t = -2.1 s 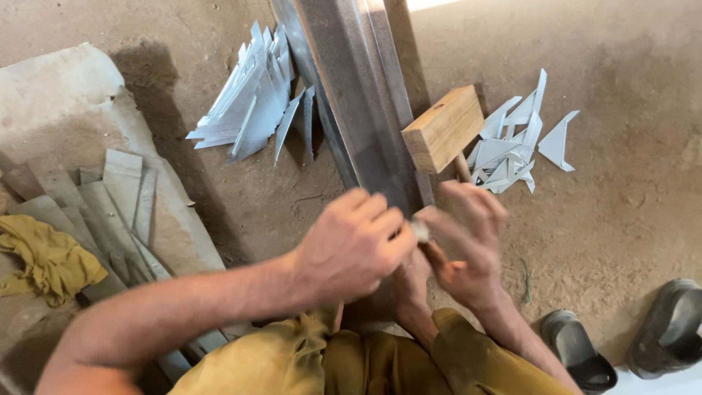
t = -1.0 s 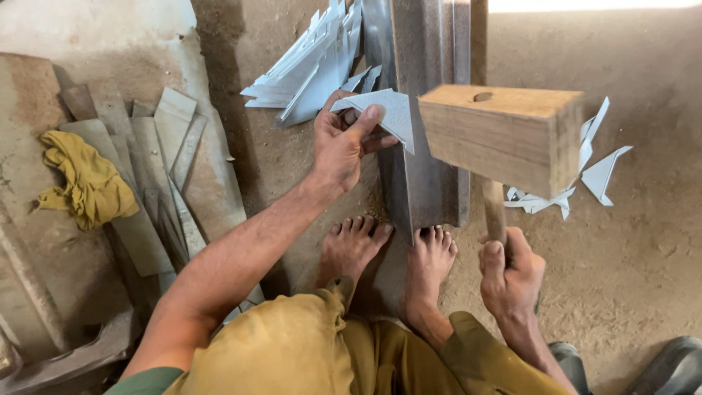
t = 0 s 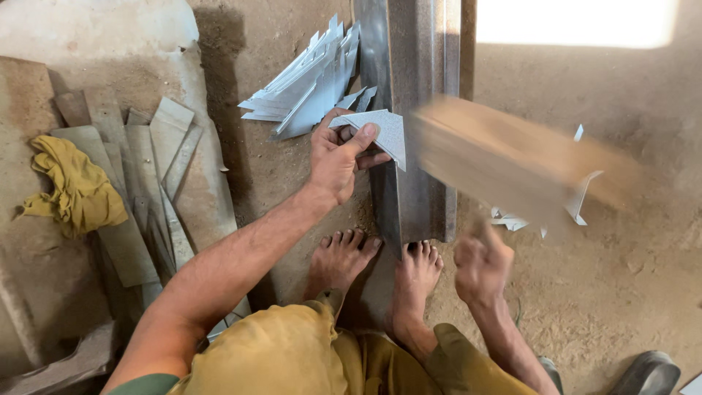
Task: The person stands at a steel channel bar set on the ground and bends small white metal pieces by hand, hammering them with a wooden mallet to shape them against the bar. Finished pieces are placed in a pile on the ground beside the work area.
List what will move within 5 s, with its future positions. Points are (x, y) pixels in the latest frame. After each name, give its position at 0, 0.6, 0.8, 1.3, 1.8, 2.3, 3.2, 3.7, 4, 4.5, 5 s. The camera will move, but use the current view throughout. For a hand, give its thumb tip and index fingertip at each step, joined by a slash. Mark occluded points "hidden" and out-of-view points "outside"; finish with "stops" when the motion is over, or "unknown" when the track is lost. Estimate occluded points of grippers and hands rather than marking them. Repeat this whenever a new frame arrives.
wooden mallet: (516, 162) (657, 221) (506, 123) (646, 141) (568, 131) (456, 132) (570, 142) (501, 136) (512, 142) (520, 170) (466, 164)
triangular white metal piece: (382, 132) (382, 131) (381, 130) (381, 124) (383, 133) (382, 130) (438, 136) (436, 138) (438, 135) hidden hidden
left hand: (371, 125)/(363, 121) (373, 125)/(364, 118) (376, 121)/(370, 113) (379, 117)/(363, 97) (383, 137)/(363, 115) (386, 138)/(367, 112) (410, 162)/(418, 152) (411, 162)/(424, 143) (410, 162)/(421, 144) (339, 125)/(337, 99) (358, 128)/(351, 93)
right hand: (483, 244)/(470, 240) (519, 271)/(488, 256) (471, 224)/(458, 240) (551, 247)/(506, 248) (496, 238)/(459, 238) (467, 224)/(444, 245) (497, 236)/(507, 213) (481, 238)/(495, 217) (487, 240)/(496, 222) (480, 256)/(483, 235) (450, 251)/(455, 232)

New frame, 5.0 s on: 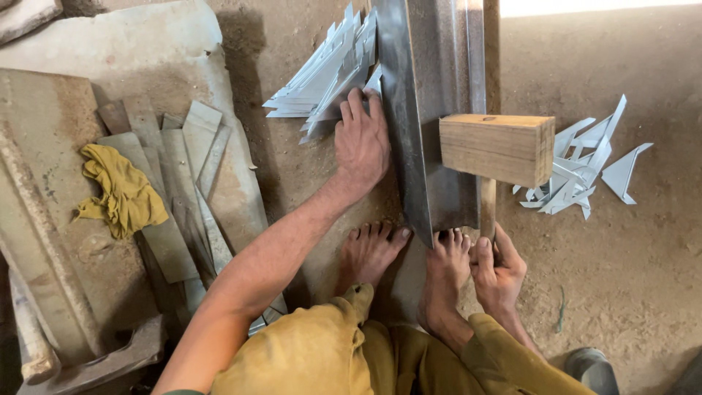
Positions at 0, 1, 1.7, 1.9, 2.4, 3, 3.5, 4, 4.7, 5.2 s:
wooden mallet: (496, 148) (526, 119) (568, 142) (529, 135) (636, 231) (607, 145) (479, 126) (609, 128) (640, 102) (525, 120)
triangular white metal piece: (374, 82) (408, 148) (415, 140) (414, 140) (413, 142) (420, 138) (419, 140) (424, 131) (488, 109) (491, 107)
left hand: (379, 119)/(370, 85) (403, 147)/(407, 134) (407, 154)/(408, 136) (405, 154)/(407, 137) (404, 152)/(407, 134) (401, 151)/(401, 136) (402, 152)/(396, 141) (408, 152)/(390, 136) (457, 95)/(444, 84) (448, 104)/(438, 96)
right hand: (483, 240)/(487, 220) (512, 240)/(505, 236) (518, 238)/(508, 243) (506, 235)/(506, 247) (524, 268)/(523, 270) (519, 253)/(511, 264) (485, 233)/(477, 252) (512, 239)/(486, 248) (556, 243)/(577, 216) (507, 243)/(520, 218)

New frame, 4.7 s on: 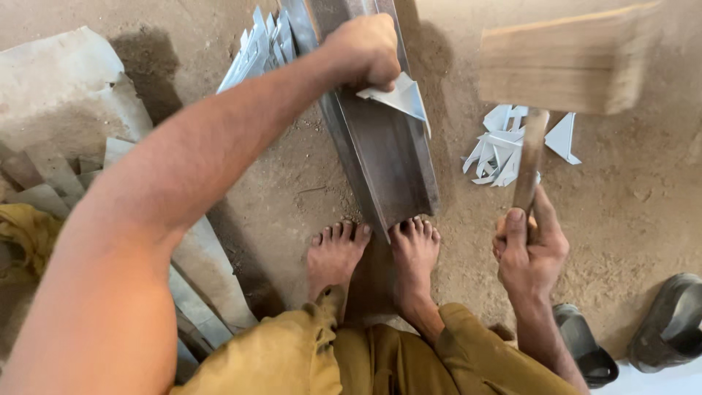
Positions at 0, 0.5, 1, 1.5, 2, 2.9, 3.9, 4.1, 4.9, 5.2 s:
wooden mallet: (565, 60) (463, 94) (450, 119) (446, 125) (527, 122) (461, 102) (643, 144) (479, 81) (592, 90) (593, 77)
triangular white metal piece: (401, 99) (393, 100) (387, 139) (381, 181) (342, 116) stops
left hand: (393, 79)/(378, 70) (385, 90)/(373, 83) (387, 114)/(384, 103) (375, 172)/(374, 171) (319, 112)/(328, 111) (324, 106)/(329, 108) (326, 105)/(331, 105) (326, 106)/(333, 103) (349, 123)/(319, 103) (351, 126)/(324, 103)
right hand: (510, 212)/(527, 182) (465, 219)/(475, 192) (470, 209)/(495, 183) (435, 199)/(444, 181) (487, 230)/(487, 219) (461, 208)/(462, 224) (504, 225)/(480, 224) (454, 194)/(447, 212) (479, 216)/(459, 224) (462, 202)/(446, 217)

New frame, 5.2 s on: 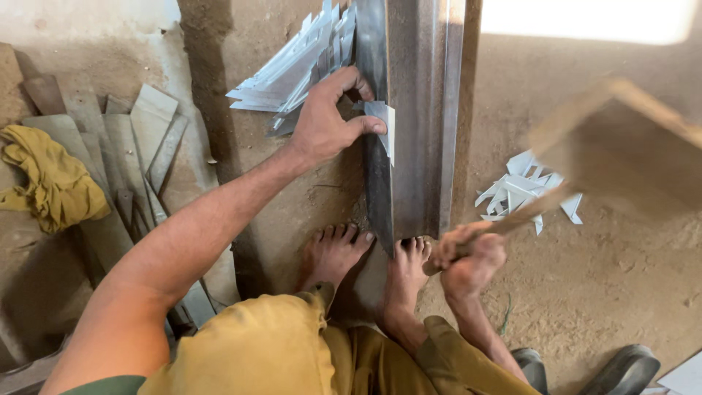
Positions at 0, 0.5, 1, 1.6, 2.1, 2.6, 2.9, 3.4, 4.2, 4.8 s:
wooden mallet: (623, 148) (542, 128) (577, 153) (547, 153) (592, 188) (449, 148) (514, 166) (512, 125) (561, 137) (602, 247)
triangular white metal piece: (383, 123) (458, 143) (438, 129) (436, 129) hidden hidden hidden hidden hidden hidden
triangular white metal piece: hidden hidden hidden hidden hidden (329, 64) (382, 146) stops
left hand: (386, 132)/(364, 103) (440, 135)/(450, 119) (403, 162)/(410, 151) (399, 163)/(410, 145) (450, 194)/(462, 172) (317, 102)/(320, 90) (378, 150)/(386, 126) (378, 145)/(382, 125) stops
right hand: (469, 231)/(449, 241) (483, 225)/(479, 220) (489, 239)/(495, 218) (484, 242)/(494, 221) (498, 268)/(502, 243) (444, 241)/(449, 220) (469, 256)/(480, 237) (478, 246)/(468, 242) (493, 250)/(478, 258) (497, 275)/(480, 268)

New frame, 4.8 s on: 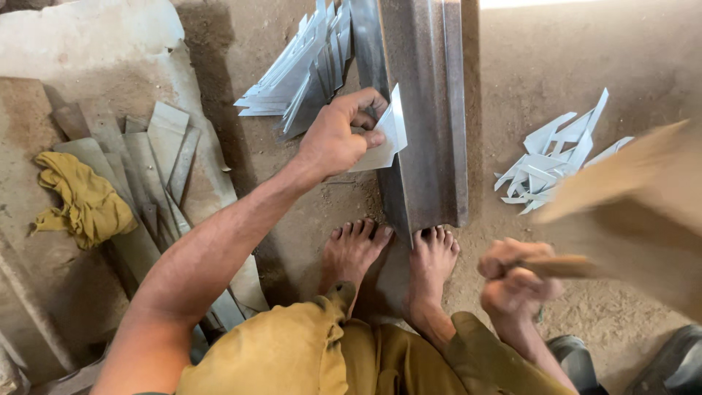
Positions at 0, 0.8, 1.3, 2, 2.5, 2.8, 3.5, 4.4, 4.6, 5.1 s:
wooden mallet: (636, 219) (465, 108) (606, 121) (620, 89) (524, 91) (522, 100) (502, 128) (511, 134) (527, 172) (517, 117)
triangular white metal piece: (387, 135) (382, 136) (384, 133) (440, 98) (438, 98) (438, 97) (436, 232) (383, 112) stops
left hand: (382, 138)/(384, 116) (377, 141)/(368, 125) (386, 136)/(366, 131) (429, 83)/(433, 66) (433, 89)/(421, 73) (438, 90)/(418, 76) (418, 242)/(420, 220) (365, 104)/(367, 103) stops
right hand: (523, 260)/(505, 254) (471, 217)/(465, 235) (479, 222)/(458, 242) (538, 228)/(549, 204) (500, 229)/(504, 206) (498, 232)/(504, 210) (444, 248)/(436, 246) (486, 233)/(483, 238) (488, 243)/(488, 247) (495, 224)/(487, 244)

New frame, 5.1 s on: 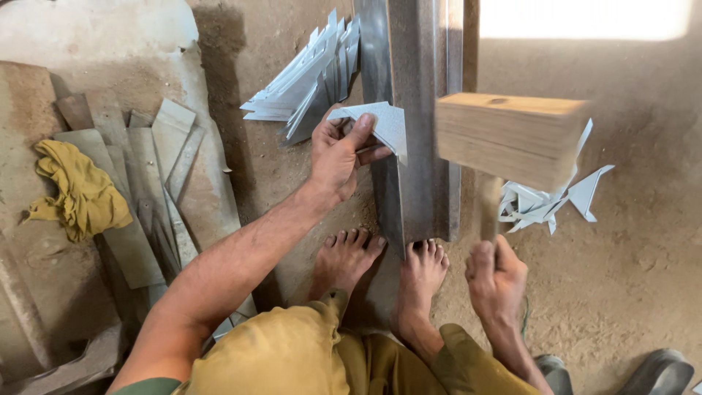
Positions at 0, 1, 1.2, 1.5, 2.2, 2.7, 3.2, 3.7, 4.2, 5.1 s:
wooden mallet: (510, 139) (639, 220) (574, 115) outside (648, 162) (558, 121) (578, 145) (511, 132) (591, 182) (537, 145)
triangular white metal piece: (384, 125) (385, 127) (386, 124) (391, 124) (387, 128) (466, 131) (442, 135) (441, 134) (477, 163) (555, 226)
left hand: (370, 117)/(368, 118) (373, 112)/(377, 110) (376, 109)/(376, 105) (390, 120)/(374, 89) (388, 132)/(368, 106) (447, 123)/(463, 108) (414, 165)/(419, 155) (409, 166)/(419, 151) (437, 192)/(455, 168) (355, 142)/(355, 122)
right hand: (485, 240)/(477, 259) (486, 249)/(467, 247) (495, 225)/(470, 237) (632, 324)/(556, 285) (525, 245)/(478, 248) (499, 224)/(493, 209) (501, 239)/(520, 217) (482, 238)/(498, 215) (509, 261)/(529, 238) (483, 260)/(498, 233)

